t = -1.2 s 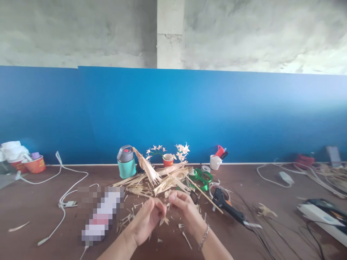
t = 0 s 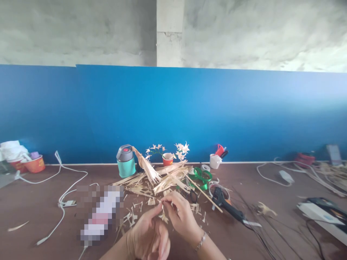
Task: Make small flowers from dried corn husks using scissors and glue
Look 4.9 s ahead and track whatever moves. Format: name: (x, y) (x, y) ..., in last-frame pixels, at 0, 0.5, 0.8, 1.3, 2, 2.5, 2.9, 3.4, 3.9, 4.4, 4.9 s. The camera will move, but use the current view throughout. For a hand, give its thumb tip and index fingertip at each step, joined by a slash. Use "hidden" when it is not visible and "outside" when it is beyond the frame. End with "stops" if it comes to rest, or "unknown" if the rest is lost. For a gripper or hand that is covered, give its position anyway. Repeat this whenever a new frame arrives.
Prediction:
black hot glue gun: (223, 203) (223, 203) (223, 203) (223, 203) (223, 203) (223, 203) (214, 191) (220, 195) (189, 197) (179, 208) (178, 209)
left hand: (163, 203)/(159, 252) (163, 203)/(161, 247) (162, 201)/(163, 246) (167, 197)/(168, 205) (168, 201)/(165, 208) (169, 202)/(168, 209) (168, 202)/(167, 208) (168, 203)/(167, 209) (166, 199)/(165, 208) (162, 201)/(163, 205) (163, 199)/(164, 206)
right hand: (167, 203)/(160, 205) (167, 205)/(163, 207) (168, 203)/(165, 204) (169, 192)/(170, 200) (182, 186)/(180, 196) (166, 194)/(170, 202) (211, 197)/(208, 188) (225, 206)/(225, 195) (187, 200)/(188, 196) (177, 214)/(180, 213) (175, 214)/(177, 217)

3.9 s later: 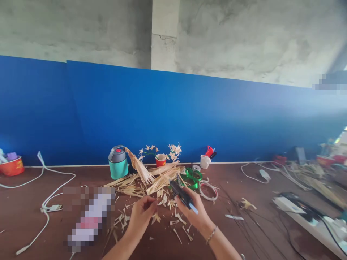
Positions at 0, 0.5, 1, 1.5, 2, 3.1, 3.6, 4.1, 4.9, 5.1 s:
black hot glue gun: (182, 195) (172, 206) (171, 207) (171, 207) (172, 207) (176, 202) (191, 192) (207, 199) stops
small partly made corn husk flower: (158, 200) (157, 199) (156, 198) (156, 198) (157, 197) (157, 198) (153, 195) (148, 189) (138, 181) (139, 181)
left hand: (160, 199)/(158, 207) (155, 200)/(157, 205) (156, 199)/(157, 206) (156, 199)/(157, 206) (156, 197)/(159, 202) (154, 202)/(158, 206) (151, 197)/(154, 201) (147, 191)/(148, 194) (137, 185)/(137, 186) (137, 186)/(138, 186)
right hand: (179, 199)/(180, 195) (169, 213)/(172, 212) (168, 213)/(169, 215) (170, 214)/(172, 218) (170, 212)/(171, 215) (174, 210)/(175, 212) (195, 202)/(193, 196) (215, 203)/(210, 195) (142, 221)/(139, 225) (160, 195)/(157, 199)

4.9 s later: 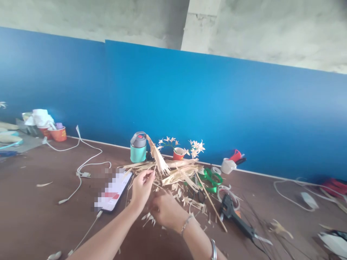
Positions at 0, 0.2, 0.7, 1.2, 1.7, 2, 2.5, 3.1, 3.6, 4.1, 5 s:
small partly made corn husk flower: (155, 170) (156, 170) (159, 174) (163, 181) (167, 185) stops
small corn husk petal: hidden hidden (176, 192) (173, 184) (170, 183) hidden hidden hidden hidden hidden hidden
left hand: (154, 173)/(154, 174) (155, 174)/(155, 175) (157, 178)/(158, 180) (161, 182)/(163, 185) (162, 187)/(165, 189) stops
right hand: (155, 208)/(152, 211) (175, 189)/(172, 192) (182, 196)/(175, 195) (178, 185)/(176, 186) (174, 182)/(172, 183) stops

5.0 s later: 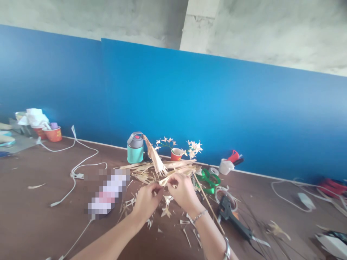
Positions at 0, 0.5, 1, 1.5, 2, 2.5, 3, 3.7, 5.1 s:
small corn husk petal: hidden hidden hidden (175, 191) (173, 189) (172, 185) (170, 181) (166, 179) hidden
left hand: (160, 190)/(164, 192) (160, 191)/(164, 193) (161, 187)/(163, 192) (161, 186)/(162, 191) (162, 185)/(162, 191) (162, 185)/(164, 190) (162, 183)/(163, 188) (161, 183)/(162, 188) (163, 185)/(163, 191)
right hand: (171, 184)/(168, 186) (172, 184)/(169, 186) (177, 179)/(174, 177) (183, 195)/(175, 194) (178, 190)/(174, 192) (176, 185)/(177, 184) (171, 181)/(169, 182) (171, 183)/(167, 179) (170, 183)/(166, 184)

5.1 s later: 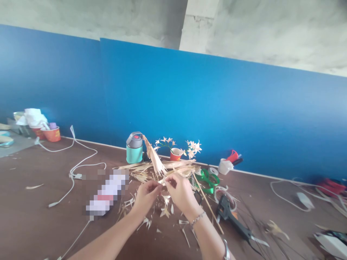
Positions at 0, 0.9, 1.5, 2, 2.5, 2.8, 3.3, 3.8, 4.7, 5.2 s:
black hot glue gun: (228, 215) (228, 215) (228, 215) (228, 215) (228, 215) (228, 215) (228, 215) (228, 215) (228, 215) (223, 208)
right hand: (169, 183)/(165, 183) (169, 183)/(166, 184) (169, 183)/(166, 184) (169, 183)/(167, 175) (167, 182)/(167, 183) (167, 182)/(166, 184) (167, 181)/(166, 184) (168, 181)/(166, 184) (169, 183)/(169, 187) (223, 203)/(218, 203)

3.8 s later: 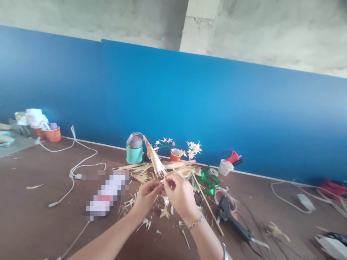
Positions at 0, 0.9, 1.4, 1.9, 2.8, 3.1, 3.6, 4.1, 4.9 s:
black hot glue gun: (229, 216) (229, 216) (223, 209) (208, 206) (177, 200) stops
left hand: (163, 185)/(164, 188) (161, 181)/(160, 190) (160, 181)/(163, 188) (160, 182)/(162, 189) (162, 186)/(163, 195) stops
right hand: (168, 182)/(166, 185) (169, 184)/(169, 188) (224, 204)/(218, 204) unknown

